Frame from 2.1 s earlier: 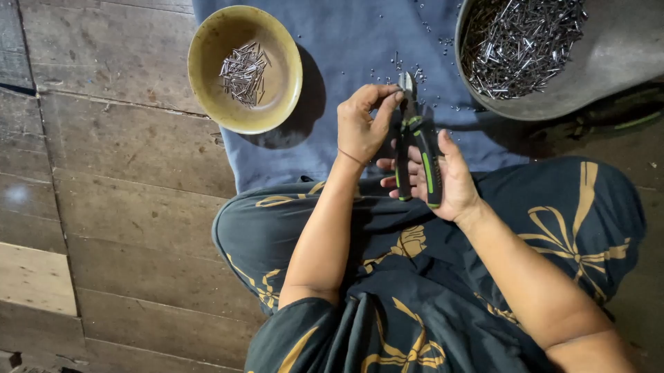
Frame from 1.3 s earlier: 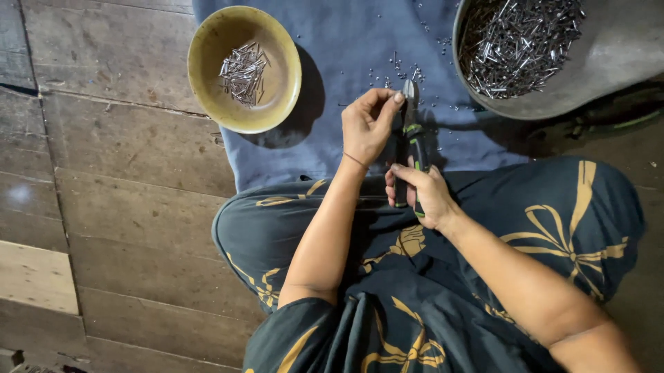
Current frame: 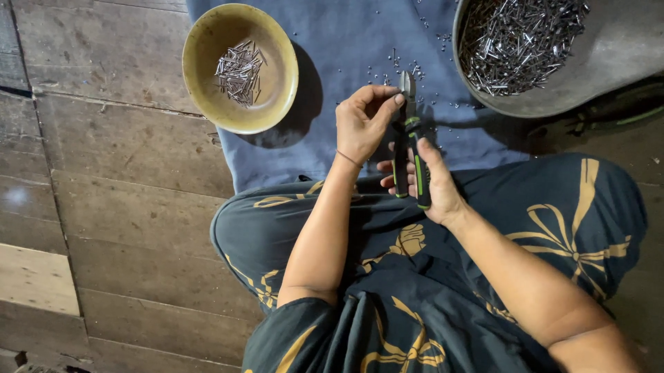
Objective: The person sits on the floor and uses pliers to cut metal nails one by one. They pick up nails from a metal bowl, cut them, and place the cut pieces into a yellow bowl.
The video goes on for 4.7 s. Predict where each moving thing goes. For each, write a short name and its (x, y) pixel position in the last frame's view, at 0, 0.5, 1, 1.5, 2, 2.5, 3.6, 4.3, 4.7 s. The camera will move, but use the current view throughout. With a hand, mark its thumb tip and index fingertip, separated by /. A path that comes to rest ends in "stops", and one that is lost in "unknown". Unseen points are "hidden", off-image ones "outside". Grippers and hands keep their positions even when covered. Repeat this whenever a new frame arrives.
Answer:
black and green cutting pliers: (410, 139) (411, 144) (404, 146) (450, 146) (500, 201) (557, 242) (581, 349) (579, 243) (530, 199)
left hand: (399, 97)/(394, 92) (399, 99)/(398, 98) (370, 90)/(371, 88) (363, 167)/(358, 157) (381, 193)/(377, 185) (396, 190)/(390, 176) (414, 230)/(410, 209) (400, 251)/(393, 224) (397, 224)/(400, 205)
right hand: (423, 139)/(388, 145) (391, 159)/(392, 171) (386, 165)/(389, 176) (427, 165)/(434, 165) (474, 207)/(470, 209) (512, 255)/(522, 243) (548, 358)/outside (550, 262)/(620, 283) (514, 224)/(566, 220)

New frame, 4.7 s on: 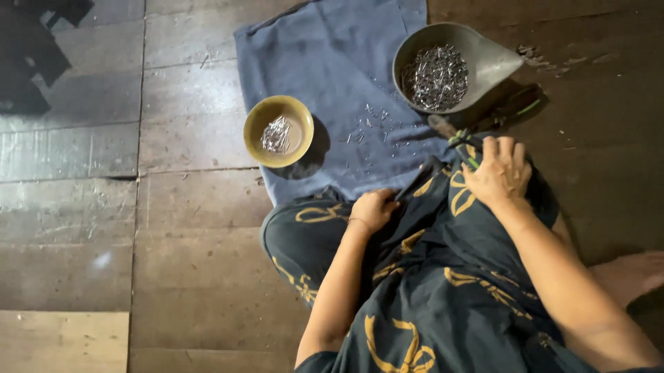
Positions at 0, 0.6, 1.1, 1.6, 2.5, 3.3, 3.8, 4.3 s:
black and green cutting pliers: (465, 146) (459, 135) (462, 130) (460, 125) (460, 125) (451, 126) (425, 135) (402, 130)
handful of metal nails: hidden hidden hidden hidden (434, 80) (380, 78) (326, 143) (348, 133)
left hand: (396, 203)/(396, 193) (433, 91)/(435, 79) (441, 102)/(439, 83) (432, 98)/(438, 84) (425, 101)/(432, 98) (386, 95)/(379, 91) (332, 153)/(332, 148) (341, 152)/(340, 146)
right hand: (466, 167)/(489, 149) (471, 160)/(485, 124) (475, 149)/(487, 118) (476, 142)/(483, 115) (475, 143)/(482, 114) (463, 147)/(473, 116) (437, 154)/(446, 127) (401, 151)/(403, 138)

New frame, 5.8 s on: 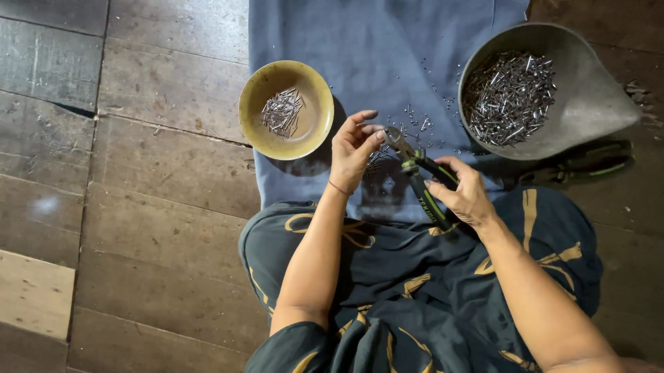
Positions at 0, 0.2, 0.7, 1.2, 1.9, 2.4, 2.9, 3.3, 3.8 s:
single metal nail: (383, 133) (385, 135) (388, 124) (394, 128) (402, 135) (402, 140) (397, 133) (399, 131) (405, 136)
left hand: (383, 134)/(376, 113) (389, 138)/(382, 114) (384, 128)/(386, 120) (394, 133)/(390, 127) (403, 138)/(396, 133) (401, 142)/(398, 142) (400, 136)/(398, 132) stops
right hand: (424, 184)/(429, 165) (424, 177)/(427, 163) (432, 171)/(412, 180) (430, 168)/(404, 182) (409, 177)/(395, 192) (396, 204)/(392, 202) (423, 168)/(400, 191) (417, 178)/(399, 182) (433, 166)/(390, 178)

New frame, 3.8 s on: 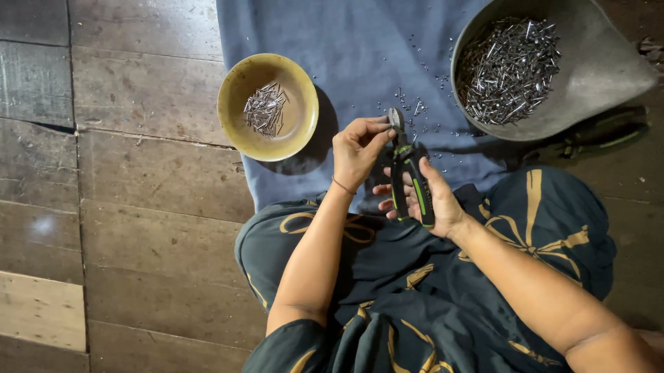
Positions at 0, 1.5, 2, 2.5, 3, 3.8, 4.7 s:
black and green cutting pliers: (406, 166) (427, 152) (425, 151) (421, 152) (422, 152) (405, 161) (404, 165)
single metal nail: hidden hidden hidden (366, 120) (364, 115) (377, 122) (393, 126)
left hand: (392, 130)/(387, 125) (309, 106)/(313, 103) (365, 131)/(363, 133) (365, 121)/(365, 119) (362, 117)/(363, 115) (377, 125)/(378, 123) (393, 129)/(390, 124)
right hand: (425, 158)/(382, 172) (419, 162)/(407, 168) (411, 161)/(409, 178) (407, 165)/(409, 172) (426, 160)/(410, 159) (418, 159)/(404, 165) (421, 159)/(381, 174)

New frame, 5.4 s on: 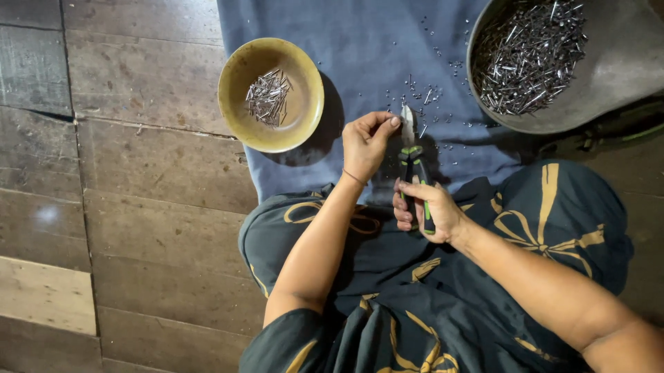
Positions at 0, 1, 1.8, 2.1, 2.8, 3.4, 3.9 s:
black and green cutting pliers: (413, 167) (428, 149) (428, 145) (410, 158) (415, 153) (413, 155) (413, 158)
single metal nail: hidden hidden (376, 105) (377, 103) (395, 111) (402, 114) (405, 116)
left hand: (398, 120)/(399, 121) (373, 125)/(367, 121) (378, 110)/(377, 96) (374, 105)/(373, 100) (400, 114)/(394, 103) (401, 117)/(396, 111) (404, 116)/(399, 115)
right hand: (399, 183)/(397, 190) (410, 165)/(413, 175) (431, 155)/(414, 153) (415, 169)/(412, 150) (427, 151)/(398, 157) (439, 151)/(389, 160) (418, 160)/(389, 164)

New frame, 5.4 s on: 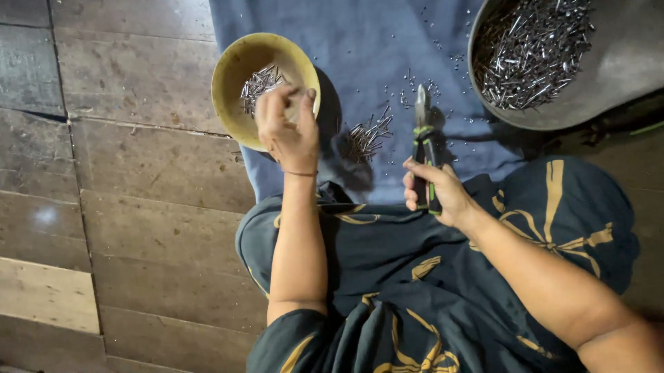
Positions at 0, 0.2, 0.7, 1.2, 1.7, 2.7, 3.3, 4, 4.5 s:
black and green cutting pliers: (424, 148) (427, 145) (424, 147) (423, 145) (405, 158) (409, 151) (410, 152) (411, 158) (410, 165)
single metal nail: hidden hidden hidden (366, 104) (373, 109) (392, 111) (396, 111) (401, 114) (400, 119)
left hand: (311, 88)/(299, 87) (352, 107)/(352, 108) (363, 121)/(360, 118) (366, 106)/(361, 93) (376, 111)/(364, 87) (390, 112)/(387, 110) (394, 115)/(392, 110) (400, 116)/(397, 116) (400, 118)/(398, 121)
right hand: (407, 163)/(405, 169) (409, 161)/(409, 167) (407, 163)/(408, 166) (429, 158)/(412, 151) (409, 169)/(413, 147) (436, 144)/(393, 159) (418, 154)/(390, 164) (400, 166)/(392, 178) (396, 185)/(392, 187)

